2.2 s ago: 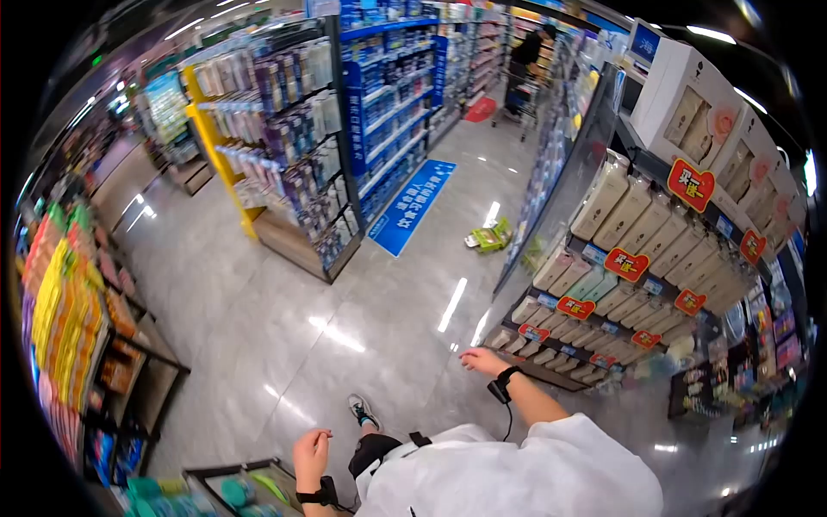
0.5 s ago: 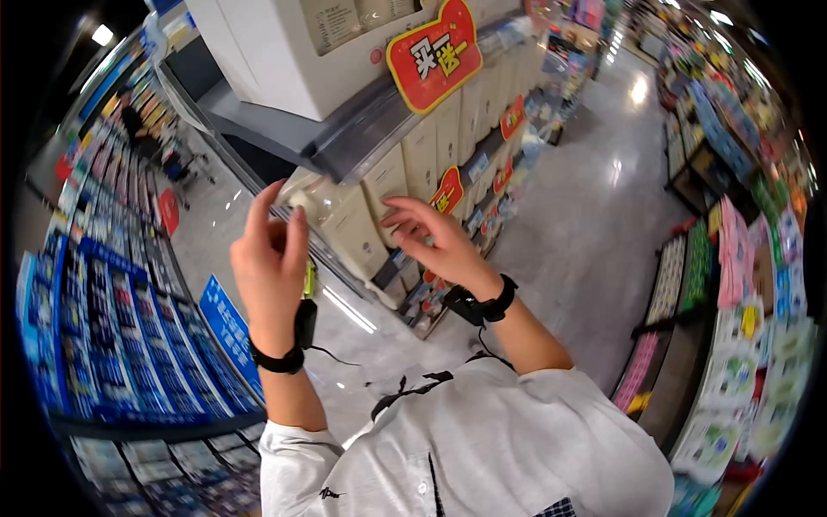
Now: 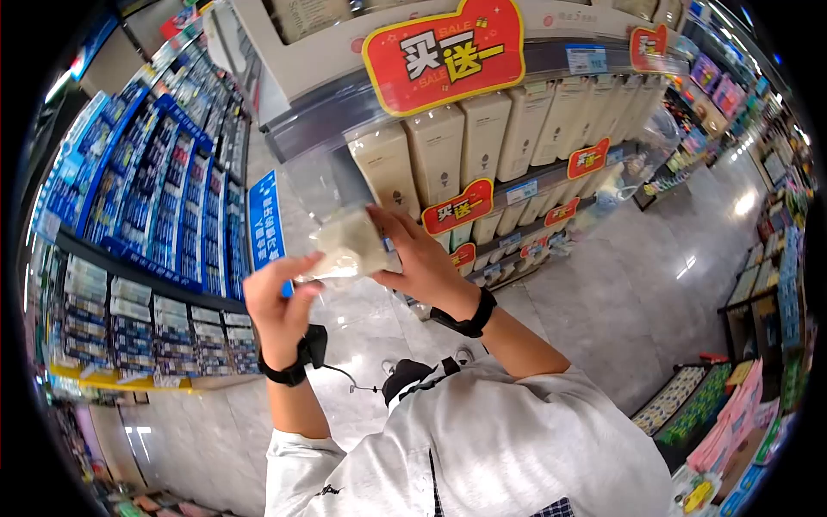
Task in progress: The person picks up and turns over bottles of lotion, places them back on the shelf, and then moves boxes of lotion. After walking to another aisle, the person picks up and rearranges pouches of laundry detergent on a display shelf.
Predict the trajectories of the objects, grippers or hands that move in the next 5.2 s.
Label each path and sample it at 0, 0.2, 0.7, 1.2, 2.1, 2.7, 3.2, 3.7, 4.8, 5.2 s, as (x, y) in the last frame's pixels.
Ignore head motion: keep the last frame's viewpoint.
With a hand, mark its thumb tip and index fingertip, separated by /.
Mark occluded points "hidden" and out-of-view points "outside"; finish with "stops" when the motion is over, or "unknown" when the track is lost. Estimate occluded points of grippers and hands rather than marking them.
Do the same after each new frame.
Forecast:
cream pump bottle of lotion: (346, 243) (379, 256) (367, 291) (328, 354) (324, 373) (326, 363) (315, 355) (302, 334) (502, 319) (504, 319)
cream pump bottle of lotion: (386, 168) (386, 168) (386, 168) (386, 168) (383, 186) (410, 220) (416, 256) (511, 346) (546, 339) (544, 319)
left hand: (324, 275)/(310, 257) (395, 332)/(387, 308) (412, 358)/(368, 296) (335, 384)/(326, 341) (320, 397)/(318, 358) (332, 388)/(325, 350) (324, 374)/(306, 343) (302, 363)/(280, 314) (517, 339)/(512, 293) (528, 329)/(510, 291)
right hand: (373, 266)/(372, 206) (385, 266)/(380, 220) (385, 351)/(376, 289) (375, 163)/(379, 125) (371, 172)/(382, 118) (406, 249)/(389, 181) (416, 296)/(418, 237) (492, 366)/(520, 329) (579, 298)/(562, 287) (568, 327)/(545, 295)

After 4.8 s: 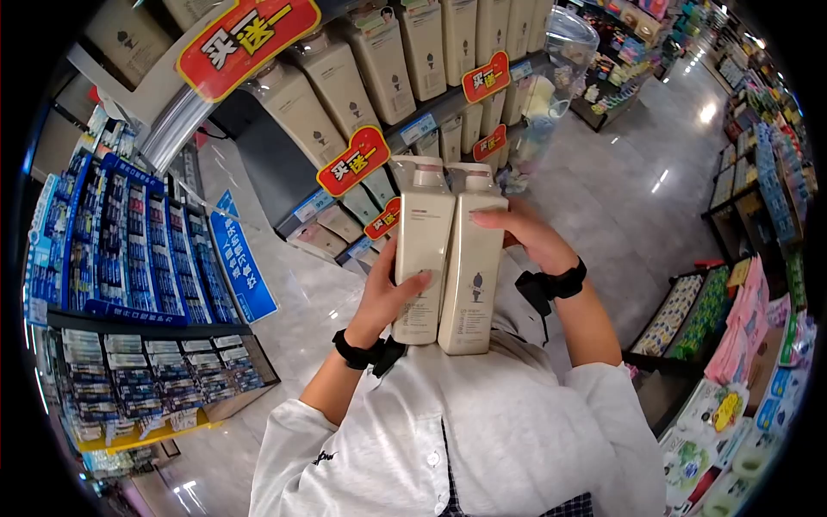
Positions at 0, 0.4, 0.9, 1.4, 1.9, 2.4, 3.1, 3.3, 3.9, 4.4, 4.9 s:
cream pump bottle of lotion: (423, 258) (430, 254) (362, 242) (386, 233) (361, 256) (352, 307) (346, 324) (348, 317) (339, 315) (325, 333) (320, 342)
cream pump bottle of lotion: (473, 268) (472, 246) (482, 174) (441, 204) (412, 225) (405, 257) (420, 255) (430, 246) (435, 237) (420, 241) (416, 242)
left hand: (426, 272)/(413, 226) (437, 259)/(416, 226) (331, 254)/(367, 227) (399, 244)/(364, 218) (393, 274)/(354, 246) (334, 309)/(349, 292) (318, 336)/(338, 307) (324, 327)/(344, 305) (318, 331)/(337, 303) (312, 357)/(318, 322) (305, 367)/(308, 328)
right hand: (476, 209)/(467, 206) (480, 245)/(461, 223) (510, 157)/(469, 164) (455, 214)/(437, 167) (433, 252)/(401, 200) (409, 224)/(392, 245) (422, 231)/(407, 250) (431, 219)/(412, 243) (440, 209)/(427, 230) (425, 217)/(399, 243) (416, 224)/(392, 245)

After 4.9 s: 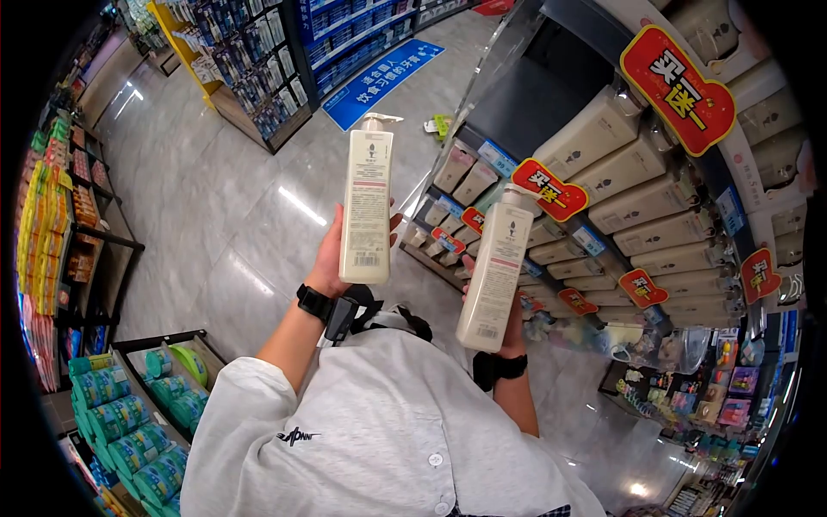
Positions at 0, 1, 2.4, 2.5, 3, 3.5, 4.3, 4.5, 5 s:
cream pump bottle of lotion: (368, 204) (398, 210) (476, 193) (479, 188) (470, 162) (474, 192) (424, 162) (459, 138) (483, 135)
cream pump bottle of lotion: (496, 274) (503, 276) (489, 338) (484, 346) (487, 325) (494, 267) (485, 237) (520, 192) (538, 175)
left hand: (336, 196)/(378, 187) (374, 218)/(394, 200) (465, 163)/(476, 203) (464, 158)/(479, 196) (447, 145)/(471, 177) (430, 172)/(486, 177) (434, 151)/(478, 106) (457, 127)/(496, 63) (483, 130)/(506, 74)
right hand: (517, 271)/(485, 250) (523, 283)/(505, 267) (512, 353)/(509, 312) (507, 359)/(507, 315) (511, 335)/(509, 292) (491, 254)/(500, 241) (484, 188)/(526, 156) (520, 153)/(558, 128) (536, 147)/(572, 132)

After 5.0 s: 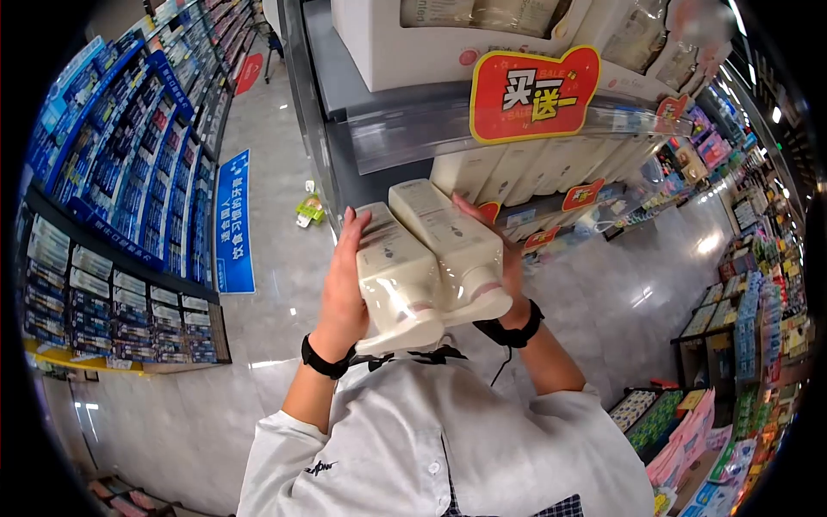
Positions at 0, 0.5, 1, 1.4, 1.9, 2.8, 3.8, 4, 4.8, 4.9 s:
cream pump bottle of lotion: (394, 274) (363, 233) (349, 220) (365, 211) (367, 202) stops
cream pump bottle of lotion: (455, 246) (437, 221) (413, 201) (425, 192) (414, 197) stops
left hand: (393, 273)/(359, 213) (369, 254)/(355, 221) (373, 234)/(353, 218) (371, 213)/(333, 169) (350, 186)/(329, 155) (186, 205)/(193, 186) (480, 343)/(461, 330) (490, 355)/(484, 344) (638, 338)/(633, 350) (666, 347)/(660, 355)
right hand: (447, 252)/(458, 206) (443, 232)/(452, 184) (427, 227)/(441, 164) (434, 195)/(454, 154) (427, 161)/(447, 151) (268, 329)/(273, 304) (512, 207)/(493, 208) (521, 239)/(506, 236) (582, 395)/(582, 375) (595, 402)/(595, 376)

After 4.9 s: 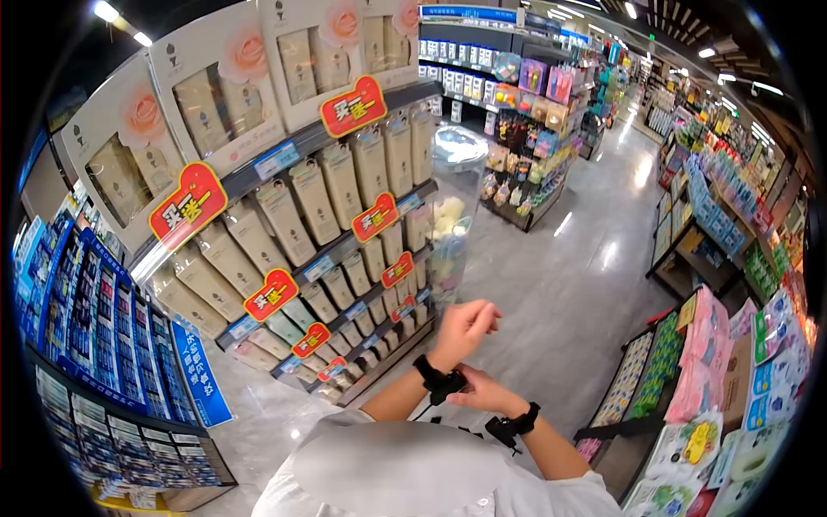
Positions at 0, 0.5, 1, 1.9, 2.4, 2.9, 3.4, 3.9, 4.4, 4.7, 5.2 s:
left hand: (490, 303)/(496, 314) (556, 269)/(561, 281) (575, 211)/(577, 220) (504, 261)/(501, 263) (378, 439)/(378, 433) (153, 367)/(152, 359) (80, 206)/(64, 198) (111, 216)/(84, 185) (110, 224)/(85, 187) (102, 203)/(88, 170) unknown
right hand: (446, 395)/(442, 370) (520, 344)/(514, 328) (596, 422)/(603, 411) (576, 238)/(574, 242) (492, 185)/(485, 188) (387, 50)/(378, 53) (160, 57)/(146, 45) (111, 119)/(101, 85) (111, 120)/(99, 92) (115, 113)/(104, 92) unknown

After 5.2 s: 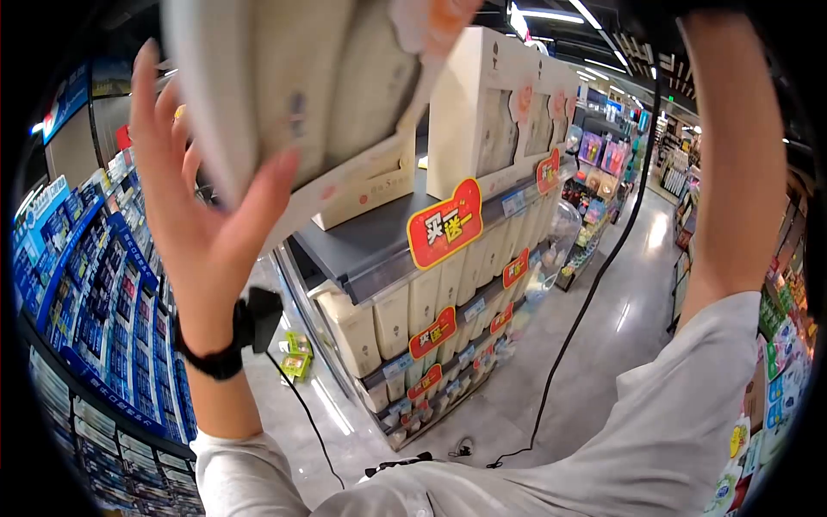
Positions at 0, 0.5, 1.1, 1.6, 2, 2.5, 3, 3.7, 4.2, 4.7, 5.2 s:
white lotion gift box with pink rose: hidden hidden (206, 311) (281, 304) (268, 301) (185, 196) (356, 116) (405, 135) (391, 133) stops

